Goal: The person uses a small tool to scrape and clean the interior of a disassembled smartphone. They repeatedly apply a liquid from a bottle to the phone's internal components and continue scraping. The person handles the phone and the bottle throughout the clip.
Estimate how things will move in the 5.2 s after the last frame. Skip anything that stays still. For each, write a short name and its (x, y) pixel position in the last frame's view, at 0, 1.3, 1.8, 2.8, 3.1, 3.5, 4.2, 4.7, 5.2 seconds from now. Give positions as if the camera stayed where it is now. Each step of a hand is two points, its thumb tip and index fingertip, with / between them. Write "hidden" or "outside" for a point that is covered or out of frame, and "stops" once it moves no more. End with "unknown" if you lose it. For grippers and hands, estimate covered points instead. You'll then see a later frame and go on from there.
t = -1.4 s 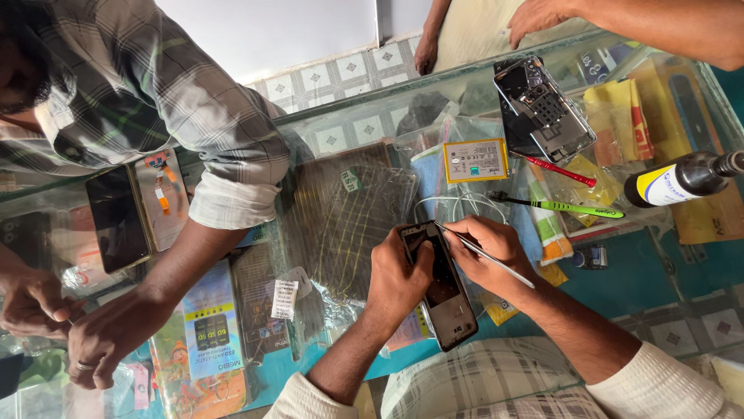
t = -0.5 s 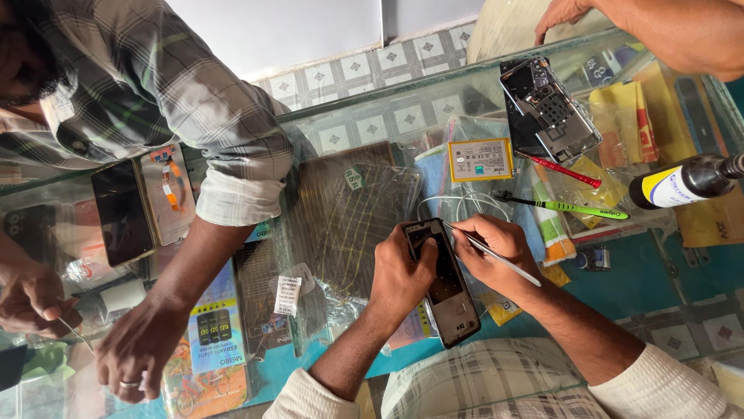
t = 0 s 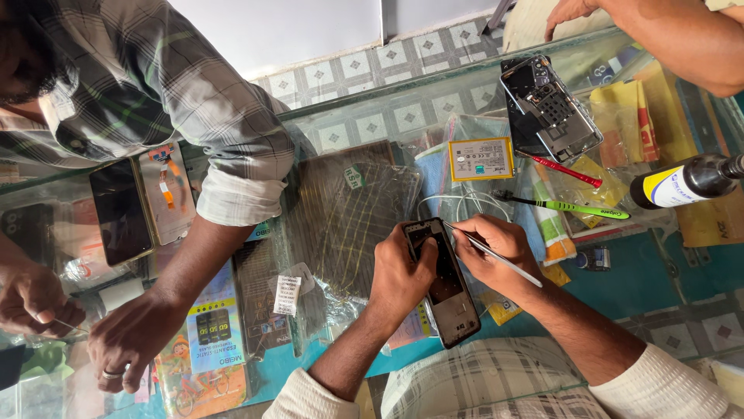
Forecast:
thin metal scraping tool: (494, 255) (496, 257) (497, 258) (503, 267) (500, 264) (498, 266) (504, 281) (513, 305) (515, 325)
right hand: (455, 237)/(453, 227) (455, 237)/(454, 229) (457, 238)/(455, 230) (457, 248)/(462, 241) (460, 247)/(463, 239) (459, 250)/(468, 246) (463, 263)/(475, 257) (464, 288)/(478, 280) (471, 302)/(481, 291)

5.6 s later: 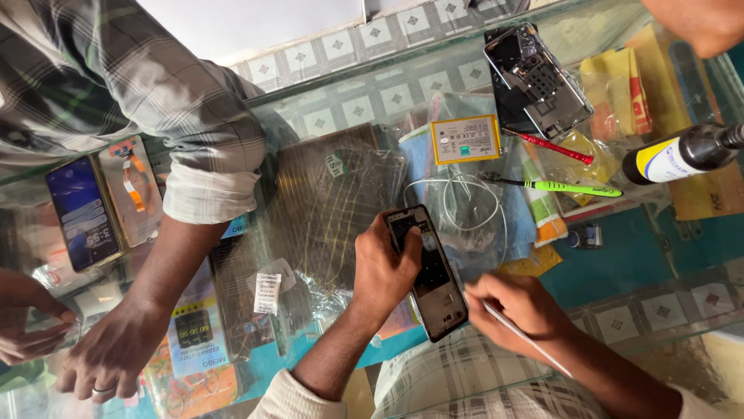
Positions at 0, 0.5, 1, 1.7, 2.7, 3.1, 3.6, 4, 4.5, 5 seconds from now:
black smartphone frame: (427, 272) (425, 273) (426, 273) (431, 273) (432, 270) (432, 271) (434, 269) (431, 265) (431, 265) (429, 257)
thin metal scraping tool: (520, 333) (537, 363) (497, 284) (483, 241) (489, 245) (491, 244) (491, 243) (490, 240) (486, 240) (482, 235)
left hand: (411, 231)/(407, 225) (411, 231)/(407, 225) (413, 232)/(409, 229) (418, 230)/(411, 224) (420, 229)/(411, 224) (420, 230)/(412, 224) (420, 229)/(413, 223) (417, 226)/(411, 219) (416, 225)/(410, 218) (414, 214)/(407, 208)
right hand: (471, 307)/(477, 292) (480, 339)/(494, 329) (451, 261)/(458, 254) (438, 220)/(443, 213) (445, 228)/(452, 224) (444, 221)/(450, 216) (444, 221)/(450, 216) (443, 220)/(449, 215) (441, 219)/(444, 213) (436, 208)/(440, 206)

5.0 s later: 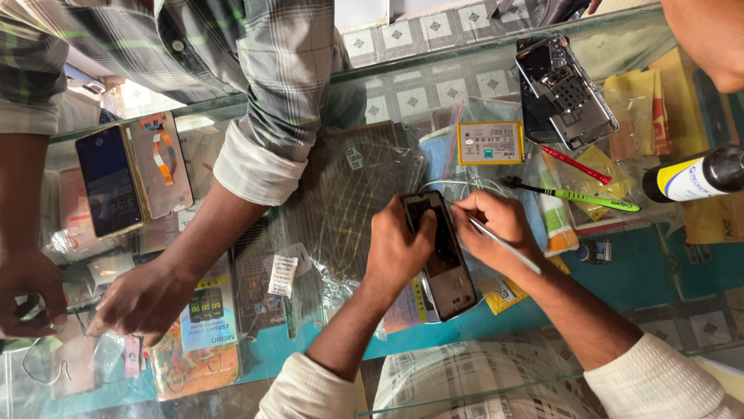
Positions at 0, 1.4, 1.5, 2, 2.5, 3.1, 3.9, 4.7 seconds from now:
black smartphone frame: (439, 256) (442, 240) stops
thin metal scraping tool: (495, 239) (493, 219) (502, 238) (493, 222) (512, 242) (501, 232) (504, 224) (579, 351)
left hand: (429, 212)/(422, 207) (431, 198)/(425, 194) stops
right hand: (451, 208)/(456, 207) (453, 197)/(458, 197) (456, 203)/(468, 207) (455, 200)/(461, 201) (461, 206)/(470, 213) (460, 205)/(463, 203) (458, 198)/(464, 200) (510, 313)/(515, 314)

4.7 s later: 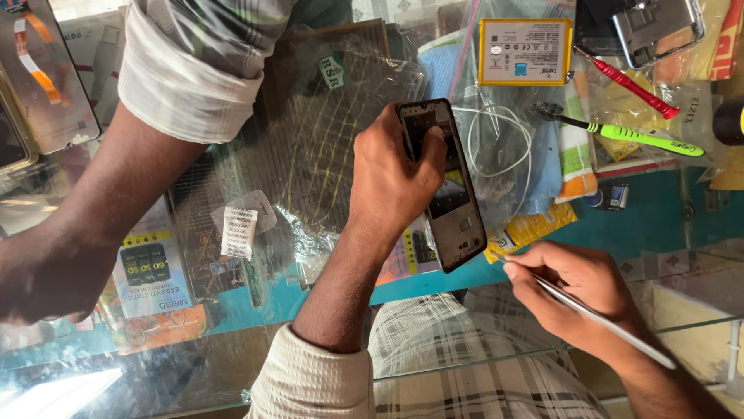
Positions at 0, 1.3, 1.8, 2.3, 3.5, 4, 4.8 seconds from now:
black smartphone frame: (441, 185) (406, 184) (399, 191) (401, 193) (431, 218) stops
thin metal scraping tool: (585, 312) (520, 200) (517, 205) (520, 206) (513, 198) (485, 184) (499, 182)
left hand: (433, 133)/(423, 130) (396, 191)/(340, 147) (378, 194)/(333, 151) (381, 196)/(340, 154) (416, 173)/(402, 147) stops
right hand: (510, 268)/(515, 269) (470, 172)/(476, 163) (468, 176)/(471, 164) (468, 174)/(475, 166) (454, 177)/(457, 164) (428, 160)/(428, 147) (443, 155)/(443, 148)

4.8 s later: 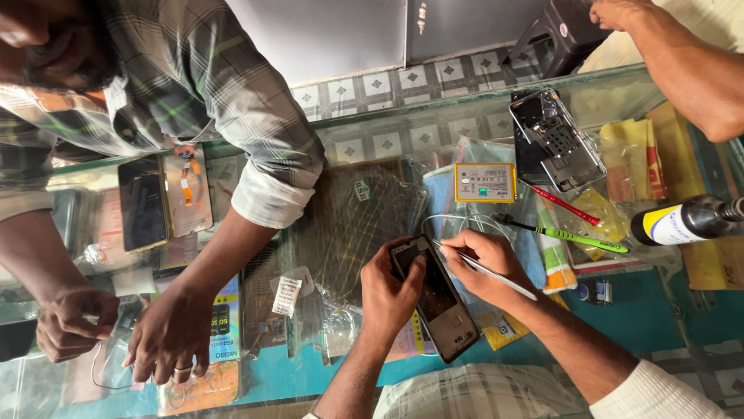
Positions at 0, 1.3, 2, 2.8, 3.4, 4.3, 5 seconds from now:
thin metal scraping tool: (488, 271) (496, 276) (519, 310) (518, 286) (521, 274) (510, 277) (532, 335)
right hand: (442, 249)/(442, 244) (448, 262)/(454, 263) (458, 291)/(466, 290) (464, 276)/(466, 272) (464, 271)/(472, 267) (459, 275)/(465, 274) (488, 322)/(488, 301)

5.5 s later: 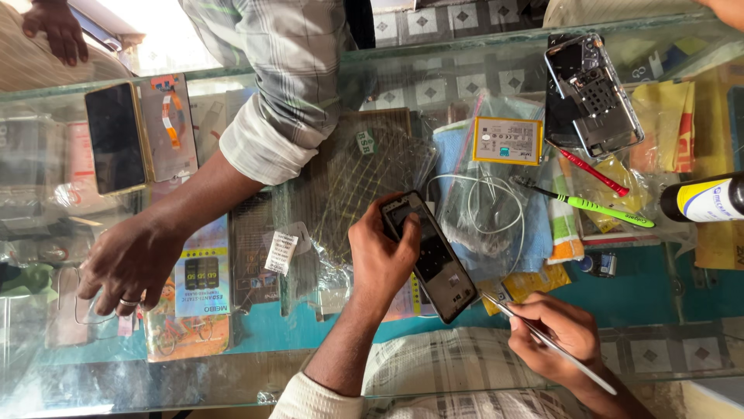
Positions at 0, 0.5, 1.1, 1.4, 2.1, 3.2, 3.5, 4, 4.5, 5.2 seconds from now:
thin metal scraping tool: (550, 342) (545, 344) (537, 336) (520, 311) (495, 267) (468, 235) (481, 237) (477, 237) (491, 260) (487, 257)
right hand: (510, 320)/(513, 308) (505, 320)/(509, 306) (493, 314)/(503, 306) (480, 290)/(491, 285) (459, 251)/(469, 247) (443, 220)/(444, 213) (453, 225)/(458, 219) (454, 228)/(462, 223) (457, 246)/(470, 242) (454, 241)/(466, 240)

